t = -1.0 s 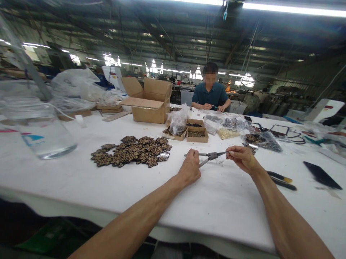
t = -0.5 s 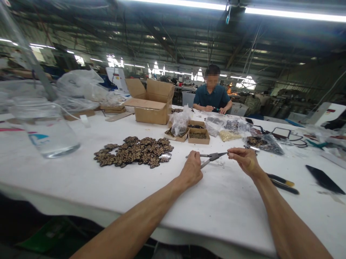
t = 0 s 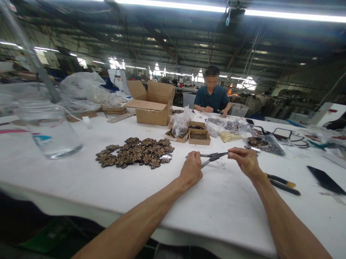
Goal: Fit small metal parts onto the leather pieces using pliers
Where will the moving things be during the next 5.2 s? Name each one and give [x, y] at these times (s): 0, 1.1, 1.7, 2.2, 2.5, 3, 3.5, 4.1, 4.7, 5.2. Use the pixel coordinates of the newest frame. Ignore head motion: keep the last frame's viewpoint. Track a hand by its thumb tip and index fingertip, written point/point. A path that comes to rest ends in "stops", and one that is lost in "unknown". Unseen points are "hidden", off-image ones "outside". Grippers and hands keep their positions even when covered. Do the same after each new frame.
grey metal pliers: [213, 156] [213, 160] [213, 160] [210, 164] [209, 161] [208, 158] stops
small metal ring: [228, 153] [227, 156] [227, 158] [227, 162] hidden hidden hidden hidden hidden hidden
right hand: [230, 155]/[230, 150] [229, 158]/[228, 154] [229, 159]/[228, 155] [229, 166]/[228, 164] [234, 168]/[231, 164] [237, 157]/[235, 155] [239, 164]/[236, 166] [239, 162]/[237, 162] [245, 162]/[239, 160] [247, 195]/[237, 189]

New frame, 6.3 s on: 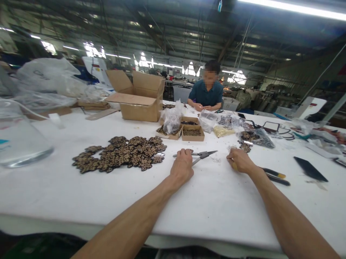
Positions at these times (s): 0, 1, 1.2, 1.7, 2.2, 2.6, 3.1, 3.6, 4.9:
grey metal pliers: [203, 155] [207, 156] [208, 156] [210, 158] stops
left hand: [186, 168]/[191, 156] [190, 172]/[196, 154] [190, 172]/[196, 153] [192, 172]/[200, 155] [191, 173]/[200, 156] [191, 172]/[198, 156] [190, 167]/[197, 155] [190, 168]/[198, 154] [190, 167]/[196, 156]
right hand: [233, 161]/[232, 164] [228, 153]/[227, 155] [228, 153]/[228, 156] [230, 156]/[229, 158] [227, 158]/[225, 155] stops

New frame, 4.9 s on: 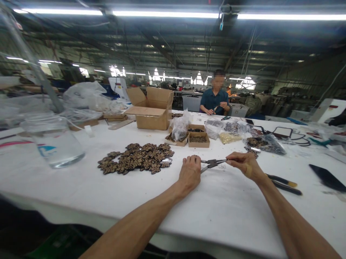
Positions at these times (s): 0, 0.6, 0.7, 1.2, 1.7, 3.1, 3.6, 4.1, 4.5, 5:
right hand: [229, 162]/[227, 161] [229, 163]/[227, 162] [229, 163]/[227, 161] [228, 170]/[227, 168] [235, 170]/[233, 167] [236, 165]/[235, 167] [236, 166]/[237, 167] [233, 159]/[233, 158] [230, 159]/[231, 158] [233, 160]/[231, 158]

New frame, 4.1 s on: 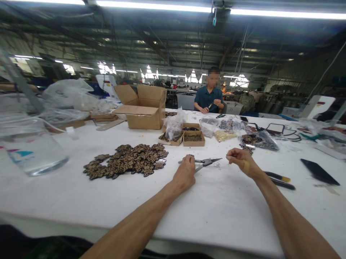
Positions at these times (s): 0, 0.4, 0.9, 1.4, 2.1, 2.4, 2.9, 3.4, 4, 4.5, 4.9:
right hand: [228, 158]/[229, 157] [226, 158]/[226, 158] [229, 159]/[227, 157] [225, 160]/[225, 158] stops

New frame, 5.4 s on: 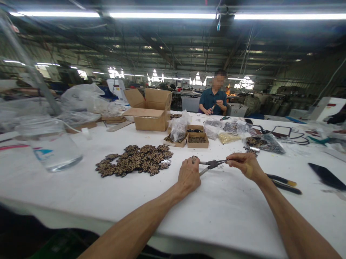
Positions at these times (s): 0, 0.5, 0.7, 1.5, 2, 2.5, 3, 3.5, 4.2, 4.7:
right hand: [229, 163]/[227, 160] [229, 163]/[227, 160] [229, 164]/[228, 161] [234, 173]/[231, 169] [230, 160]/[229, 159] [232, 164]/[232, 165] [230, 160]/[231, 162] [228, 158]/[228, 160] [231, 159]/[229, 158] [228, 162]/[228, 159]

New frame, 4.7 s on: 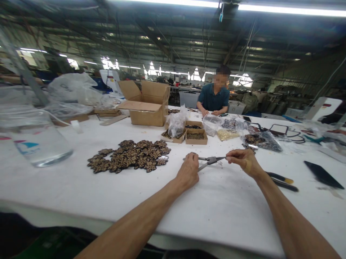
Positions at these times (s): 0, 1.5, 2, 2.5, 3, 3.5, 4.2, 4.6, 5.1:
small metal ring: [226, 158] [226, 158] [226, 158] [227, 159] [226, 159] [226, 160] [226, 162] [227, 165] hidden
left hand: [192, 174]/[200, 161] [192, 165]/[199, 157] [192, 167]/[199, 158] [192, 172]/[198, 158] [193, 170]/[198, 159] [192, 170]/[198, 159] [193, 172]/[198, 160] [192, 175]/[200, 166] [191, 172]/[198, 160]
right hand: [228, 159]/[227, 157] [229, 162]/[228, 156] [230, 161]/[228, 158] [230, 161]/[228, 159] [230, 162]/[228, 159] [229, 163]/[227, 160] [229, 166]/[227, 164] [229, 169]/[228, 168] [235, 172]/[233, 170]

